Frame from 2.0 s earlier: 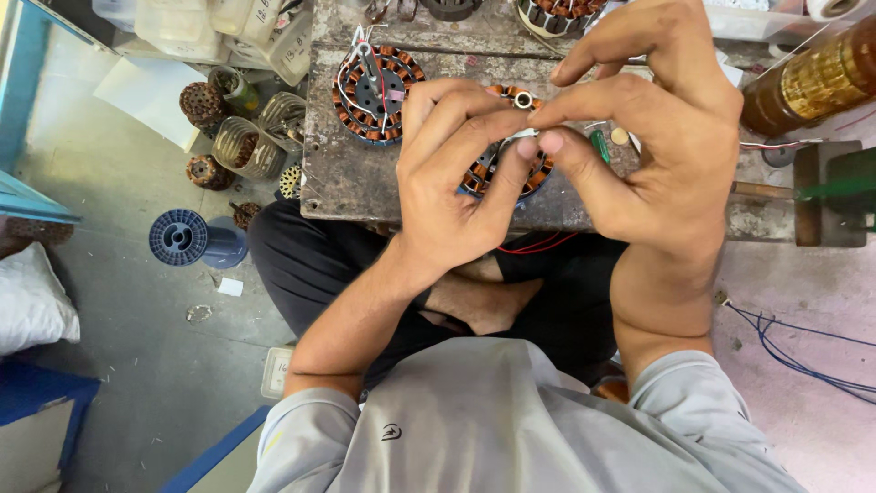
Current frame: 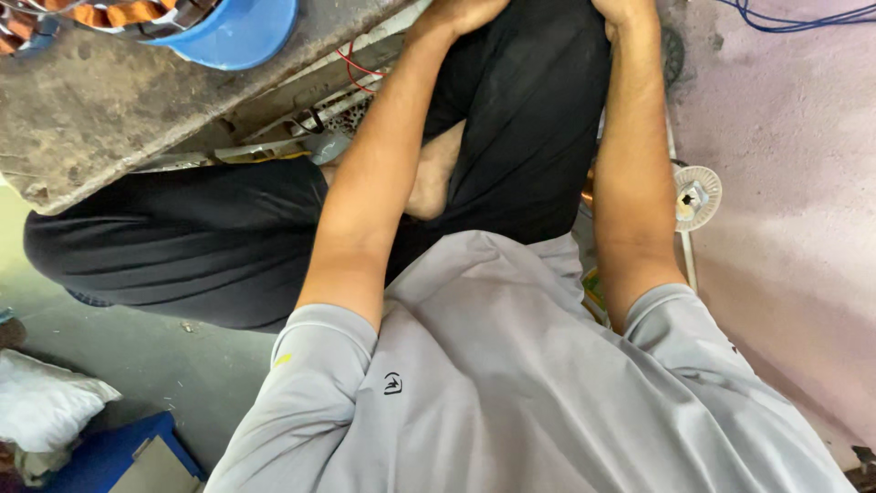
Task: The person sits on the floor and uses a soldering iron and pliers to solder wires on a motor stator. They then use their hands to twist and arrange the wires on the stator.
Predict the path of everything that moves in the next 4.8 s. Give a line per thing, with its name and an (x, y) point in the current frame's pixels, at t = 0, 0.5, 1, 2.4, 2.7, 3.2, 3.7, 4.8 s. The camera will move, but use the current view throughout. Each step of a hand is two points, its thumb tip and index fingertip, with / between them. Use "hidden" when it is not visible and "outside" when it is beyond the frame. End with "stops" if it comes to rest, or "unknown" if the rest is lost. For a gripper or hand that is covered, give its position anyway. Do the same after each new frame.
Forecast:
copper-wound motor stator with long shaft: (130, 11) (130, 11) (130, 11) (130, 11) (130, 11) (123, 44) (167, 32) (181, 32)
red, white and black lead wires: hidden (108, 28) (108, 28) (108, 28) (108, 28) (173, 56) (205, 54) (153, 51)

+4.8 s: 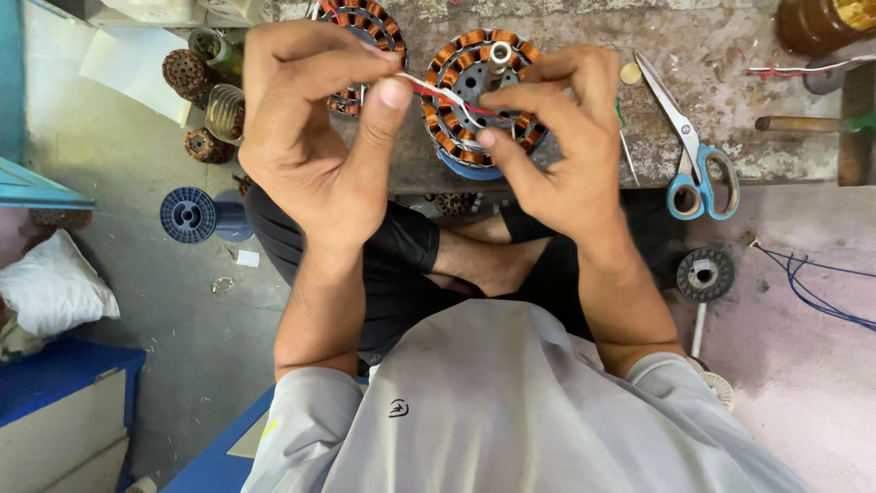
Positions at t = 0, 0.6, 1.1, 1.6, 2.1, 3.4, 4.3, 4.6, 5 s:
red, white and black lead wires: (445, 95) (484, 112) (473, 127) (497, 127) (488, 130) (484, 125) (484, 124) (464, 107) (438, 102)
left hand: (404, 80)/(373, 61) (470, 123)/(465, 95) (449, 119)/(450, 111) (454, 125)/(468, 105) (476, 123)/(482, 114) (485, 121)/(491, 103) (471, 125)/(479, 112) (462, 138)/(463, 118) (385, 109)/(391, 88)
right hand: (488, 135)/(500, 105) (520, 138)/(535, 110) (495, 132)/(503, 121) (512, 132)/(519, 118) (502, 130)/(510, 118) (503, 126)/(508, 114) (504, 147)/(515, 129) (494, 135)/(501, 123) (487, 138)/(494, 125)

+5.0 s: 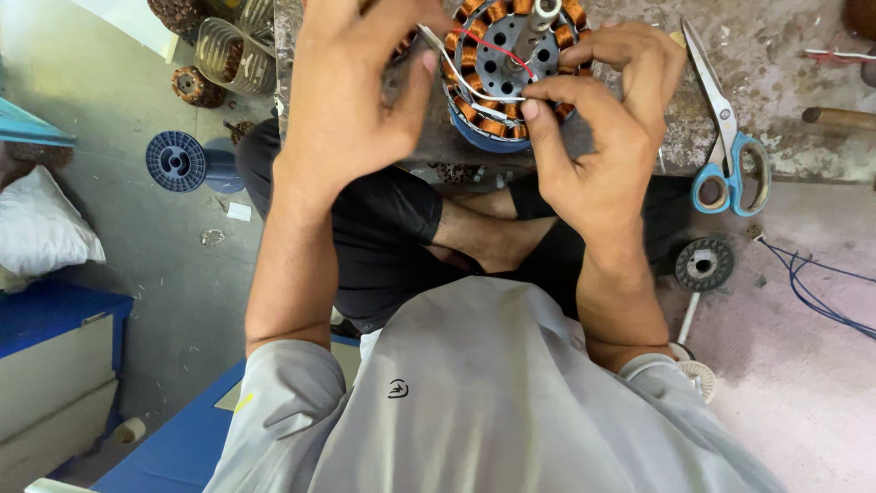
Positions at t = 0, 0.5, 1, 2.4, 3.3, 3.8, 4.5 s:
copper-wound motor stator with long shaft: (516, 63) (497, 60) (500, 53) (525, 63) (528, 65) (529, 68) (509, 66)
red, white and black lead wires: (465, 62) (427, 50) (432, 61) (503, 91) (513, 87) (506, 66) (472, 48)
left hand: (414, 60)/(426, 34) (400, 46)/(411, 28) (420, 67)/(414, 44) (498, 108)/(499, 88) (492, 104)/(504, 91) (498, 112)/(507, 103) (464, 120)/(471, 105)
right hand: (524, 105)/(535, 91) (466, 100)/(479, 82) (450, 92)/(443, 70) (527, 98)/(533, 94) (528, 103)/(533, 96) (533, 115)/(552, 106) (507, 122)/(519, 117)

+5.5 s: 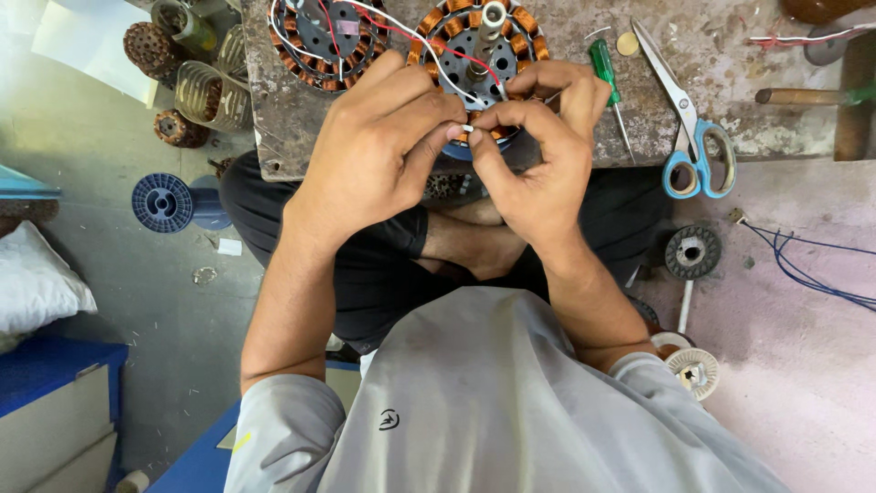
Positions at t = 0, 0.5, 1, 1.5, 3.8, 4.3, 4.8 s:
red, white and black lead wires: (431, 49) (449, 27) (455, 19) (498, 74) (439, 176) (431, 145) (446, 122)
left hand: (455, 132)/(458, 116) (460, 149)/(472, 126) (484, 116)/(470, 117) (533, 90)/(483, 25) (407, 244)/(415, 234) (421, 201)/(427, 190) (441, 151)/(439, 128)
right hand: (472, 136)/(485, 126) (525, 115)/(552, 108) outside (536, 74)/(545, 44) unknown

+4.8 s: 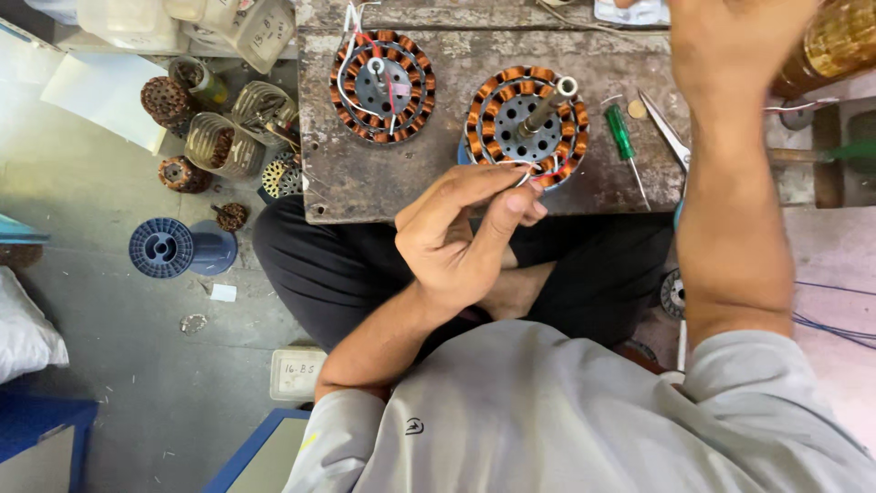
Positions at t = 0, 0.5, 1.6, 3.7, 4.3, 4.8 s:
copper-wound motor stator with long shaft: (527, 126) (527, 126) (527, 126) (522, 139) (528, 146) (520, 144)
red, white and black lead wires: (526, 170) (614, 214) (631, 207) (560, 148) (557, 140) (562, 140)
small pink insulating sleeve: hidden (649, 222) (654, 238) (542, 172) stops
left hand: (520, 193)/(519, 175) (607, 214)/(609, 202) (628, 230)/(641, 218) (557, 176)/(543, 161) stops

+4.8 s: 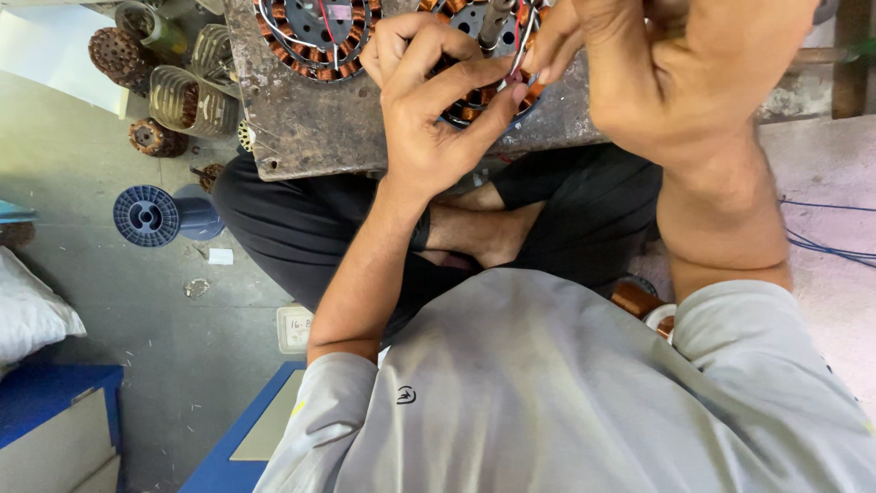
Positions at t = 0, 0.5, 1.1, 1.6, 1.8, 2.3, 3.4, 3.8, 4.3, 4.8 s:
copper-wound motor stator with long shaft: (485, 49) (497, 32) (498, 6) (496, 9) (504, 19) (503, 20) (493, 23) stops
red, white and black lead wires: (524, 30) outside outside (591, 15) (606, 74) (599, 123) (559, 10) (558, 14) (570, 6) (569, 9)
small pink insulating sleeve: (516, 79) (521, 64) (530, 41) (526, 43) (531, 48) (531, 58) (531, 56) (532, 58) (523, 59) (521, 62)
left hand: (523, 90)/(511, 66) (512, 71)/(511, 51) (523, 55)/(519, 29) (518, 51)/(518, 26) (515, 55)/(525, 29) (516, 58)/(531, 32) (507, 65)/(521, 38) (509, 67)/(520, 42) (515, 68)/(514, 46) (517, 74)/(514, 48)
right hand: outside (617, 21)/outside (574, 23)/(573, 12) (582, 58)/(585, 54) (599, 137)/(602, 127) (659, 209)/(642, 203) (561, 35)/(581, 15) (562, 53)/(578, 20) (535, 51)/(551, 45) (527, 67)/(547, 61)

